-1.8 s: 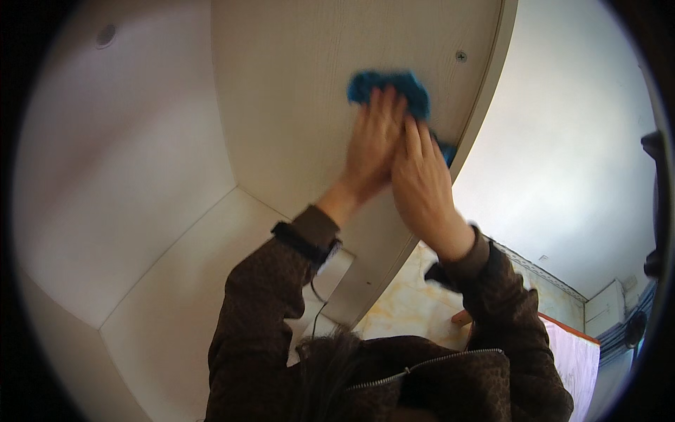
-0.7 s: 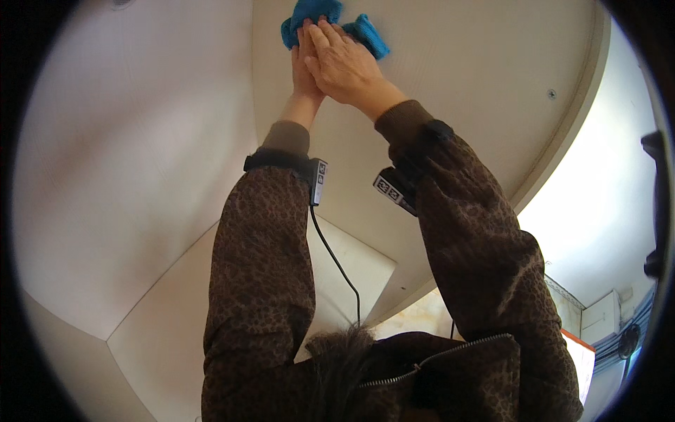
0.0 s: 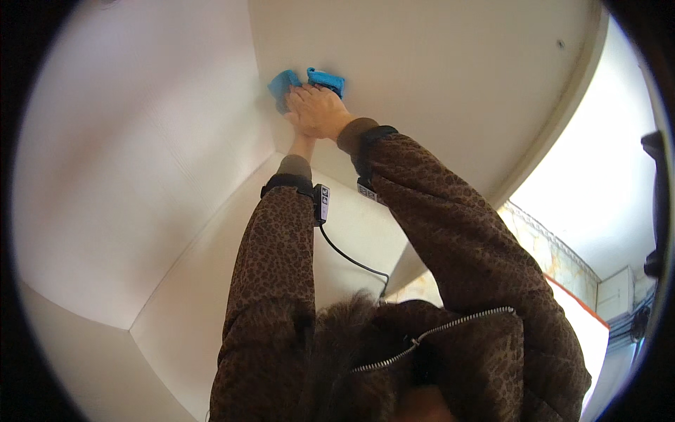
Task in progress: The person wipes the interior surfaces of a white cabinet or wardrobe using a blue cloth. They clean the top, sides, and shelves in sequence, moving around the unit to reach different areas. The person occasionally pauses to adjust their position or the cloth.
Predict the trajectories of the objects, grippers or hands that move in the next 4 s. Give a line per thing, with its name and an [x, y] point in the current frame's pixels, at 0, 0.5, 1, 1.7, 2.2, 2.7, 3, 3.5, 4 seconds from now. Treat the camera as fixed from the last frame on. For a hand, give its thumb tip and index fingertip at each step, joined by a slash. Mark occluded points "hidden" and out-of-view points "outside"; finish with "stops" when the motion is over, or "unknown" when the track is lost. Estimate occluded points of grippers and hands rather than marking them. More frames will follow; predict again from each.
blue cloth: [305, 88] [390, 170] [489, 172] [455, 195] [452, 206] [450, 217] [450, 222] [426, 256] [355, 317]
left hand: [321, 104]/[312, 79] [404, 180]/[386, 152] [482, 186]/[492, 156] [445, 212]/[461, 193] [479, 203]/[486, 170] [457, 246]/[454, 217] [452, 243]/[449, 224] [418, 258]/[419, 251] [362, 337]/[361, 324]
right hand: [287, 117]/[294, 94] [379, 210]/[393, 169] [448, 214]/[484, 178] [424, 235]/[459, 203] [444, 229]/[478, 196] [426, 271]/[443, 236] [439, 271]/[444, 240] [430, 279]/[425, 258] [352, 310]/[336, 325]

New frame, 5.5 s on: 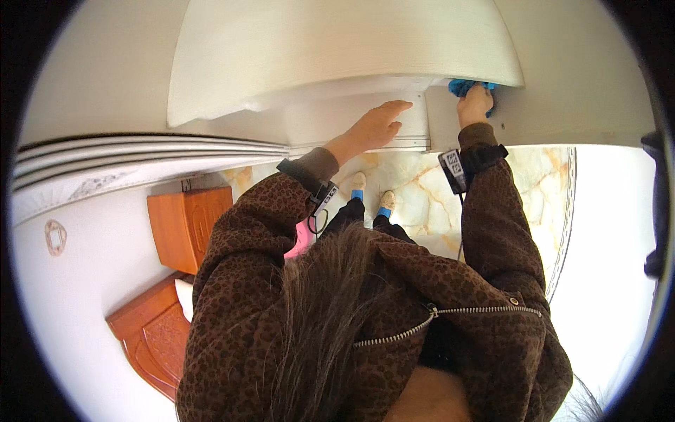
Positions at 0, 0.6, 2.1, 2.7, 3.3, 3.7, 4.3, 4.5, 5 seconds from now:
blue cloth: [471, 92] [408, 93] [302, 151] [324, 173] [320, 158] [320, 164] [318, 161] [316, 163] [330, 165]
left hand: [396, 124]/[410, 104] [373, 101]/[370, 88] [276, 154]/[282, 145] [307, 169]/[304, 164] [304, 155]/[302, 150] [306, 163]/[303, 156] [304, 157]/[303, 152] [302, 160]/[300, 155] [319, 161]/[316, 155]
right hand: [470, 76]/[471, 74] [407, 84]/[408, 80] [308, 152]/[307, 156] [354, 213]/[358, 209] [410, 284]/[407, 281] [416, 281]/[418, 279] [420, 294]/[418, 289] [419, 290]/[420, 284] [413, 245]/[414, 226]

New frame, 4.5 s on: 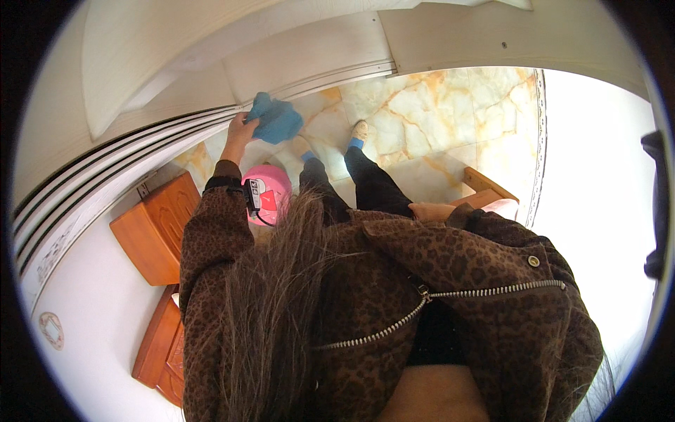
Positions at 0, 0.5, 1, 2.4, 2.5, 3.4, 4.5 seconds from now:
blue cloth: [273, 118] [289, 114] [283, 102] [325, 72] [334, 69] [358, 65] [362, 48]
left hand: [257, 119]/[253, 114] [275, 114]/[270, 109] [272, 100]/[268, 93] [322, 81]/[334, 71] [330, 77]/[345, 68] [355, 67]/[363, 58] [357, 50]/[370, 43]
right hand: [415, 222]/[413, 215] [401, 180]/[396, 159] [379, 100]/[374, 95] [369, 63]/[364, 54] [370, 60]/[367, 52] [366, 60]/[365, 50] [367, 59]/[377, 44]

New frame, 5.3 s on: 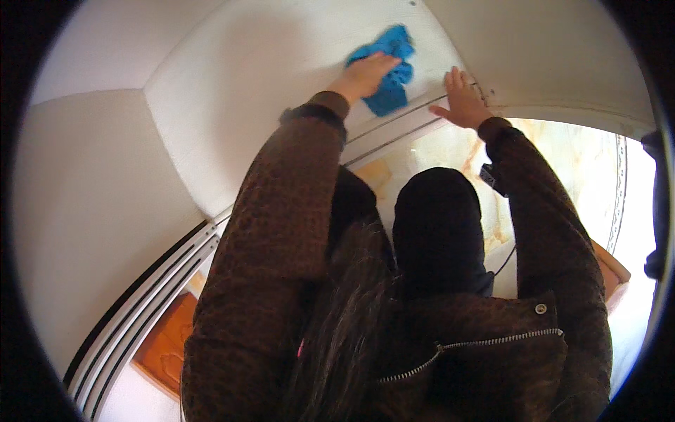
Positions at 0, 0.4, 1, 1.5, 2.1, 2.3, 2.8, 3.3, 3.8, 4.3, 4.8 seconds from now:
blue cloth: [384, 70] [196, 165] [282, 134] [309, 171] [236, 126] [215, 120] [297, 138] [254, 75] [497, 87] outside [379, 80]
left hand: [377, 77]/[400, 60] [208, 165]/[193, 153] [284, 140]/[262, 112] [311, 187]/[296, 156] [231, 138]/[224, 122] [224, 124]/[209, 108] [297, 153]/[296, 120] [267, 87]/[261, 64] [494, 100]/[496, 83] [387, 8]/outside [393, 108]/[385, 63]
right hand: [431, 108]/[448, 72] [430, 101]/[446, 70] [319, 153]/[287, 126] [335, 187]/[301, 171] [344, 155]/[312, 134] [320, 143]/[291, 114] [312, 172]/[265, 153] [266, 103]/[229, 71] [489, 106]/[497, 62] [387, 12]/outside [379, 115]/[376, 55]

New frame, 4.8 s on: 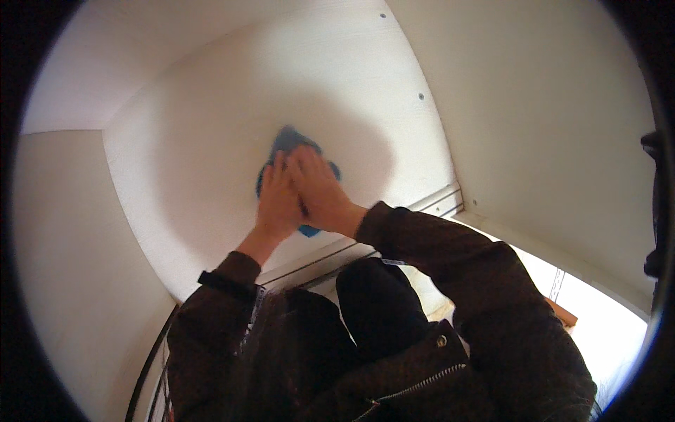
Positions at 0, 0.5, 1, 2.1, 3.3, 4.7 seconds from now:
blue cloth: [296, 176] [385, 143] [390, 105] [289, 158] [260, 264] [255, 333]
left hand: [309, 200]/[303, 158] [363, 165]/[375, 144] [286, 176]/[286, 146] [350, 238]/[349, 217] [282, 252]/[268, 233] [270, 331]/[249, 321]
right hand: [296, 209]/[293, 156] [371, 153]/[396, 114] [379, 107]/[410, 85] [280, 173]/[295, 125] [266, 257]/[249, 232] [265, 327]/[250, 321]

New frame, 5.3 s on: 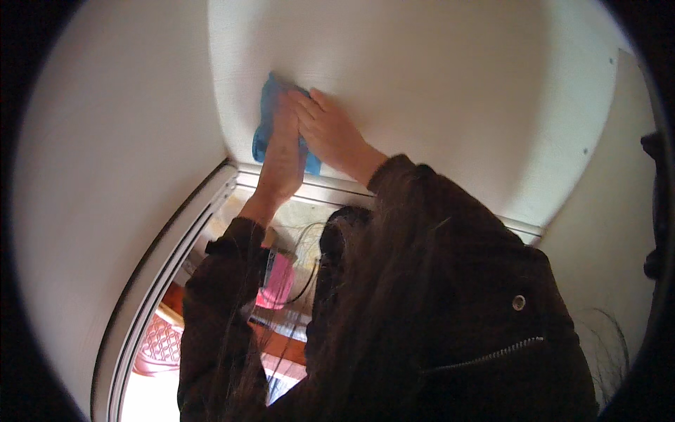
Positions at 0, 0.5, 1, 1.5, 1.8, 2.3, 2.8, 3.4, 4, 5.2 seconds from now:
blue cloth: [283, 123] [304, 71] [380, 130] [332, 122] [303, 125] [309, 121] [314, 116] [294, 110] [291, 114] [535, 199]
left hand: [304, 145]/[297, 106] [316, 103]/[325, 65] [375, 150]/[400, 126] [334, 143]/[350, 116] [300, 139]/[318, 110] [294, 122]/[317, 96] [300, 108]/[317, 78] [280, 106]/[306, 82] [274, 107]/[305, 89] [549, 196]/[562, 187]
right hand: [306, 128]/[292, 106] [330, 91]/[324, 66] [402, 149]/[401, 122] [353, 134]/[347, 106] [325, 135]/[318, 107] [320, 129]/[308, 100] [321, 124]/[310, 95] [472, 184]/[480, 146] [478, 222]/[501, 203] [568, 267]/[588, 257]

